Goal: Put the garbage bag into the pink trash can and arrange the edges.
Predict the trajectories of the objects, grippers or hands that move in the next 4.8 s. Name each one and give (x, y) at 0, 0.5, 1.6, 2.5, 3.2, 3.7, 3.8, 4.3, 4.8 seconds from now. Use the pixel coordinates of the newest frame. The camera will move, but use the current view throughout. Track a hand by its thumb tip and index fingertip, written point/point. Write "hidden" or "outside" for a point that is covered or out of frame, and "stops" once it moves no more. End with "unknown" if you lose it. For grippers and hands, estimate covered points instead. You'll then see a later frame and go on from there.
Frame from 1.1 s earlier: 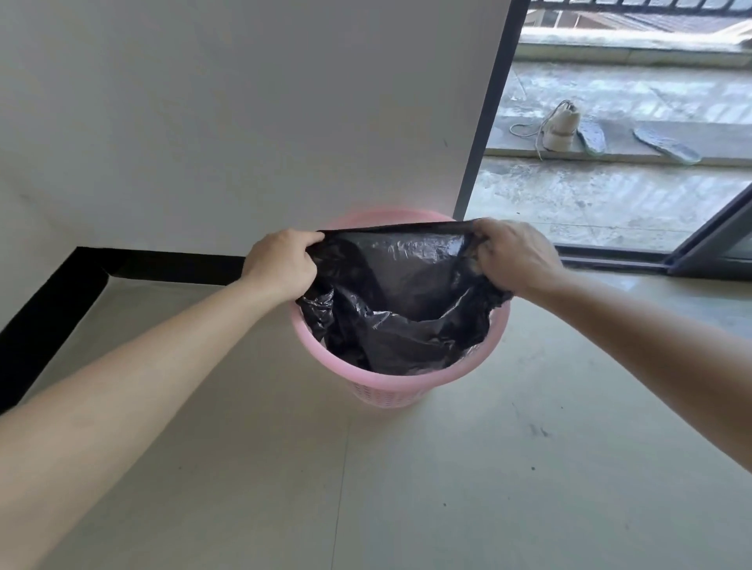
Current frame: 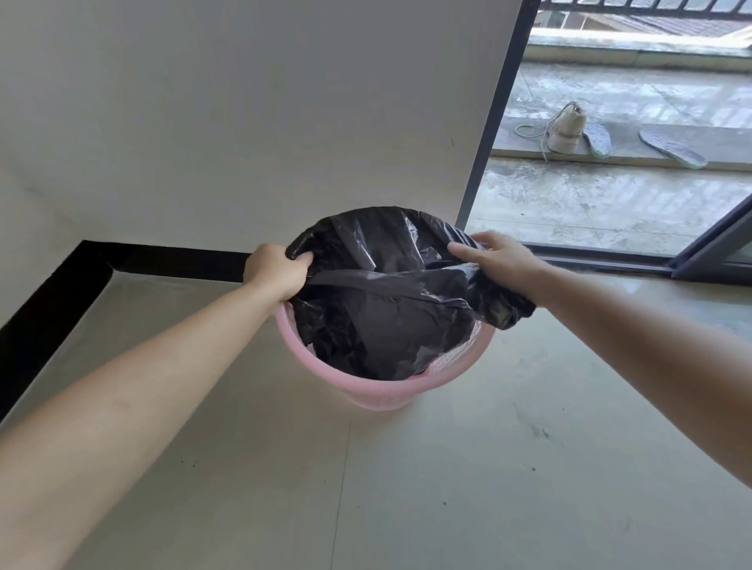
black garbage bag: (394, 288) (379, 291) (369, 293) (332, 273) (351, 274) (340, 277) (340, 277) (339, 284) (335, 284)
left hand: (311, 251)/(301, 271) (321, 299)/(326, 291) (355, 374)/(366, 377) (267, 348)/(292, 350) (287, 365)/(286, 362) (258, 321)/(238, 294) (250, 323)/(245, 297) (232, 289)/(193, 283) (274, 324)/(249, 280)
right hand: (448, 241)/(456, 247) (430, 303)/(429, 256) (474, 362)/(472, 365) (459, 280)/(433, 306) (447, 305)/(446, 305) (459, 254)/(445, 265) (453, 245)/(440, 266) (456, 217)/(460, 202) (362, 271)/(351, 241)

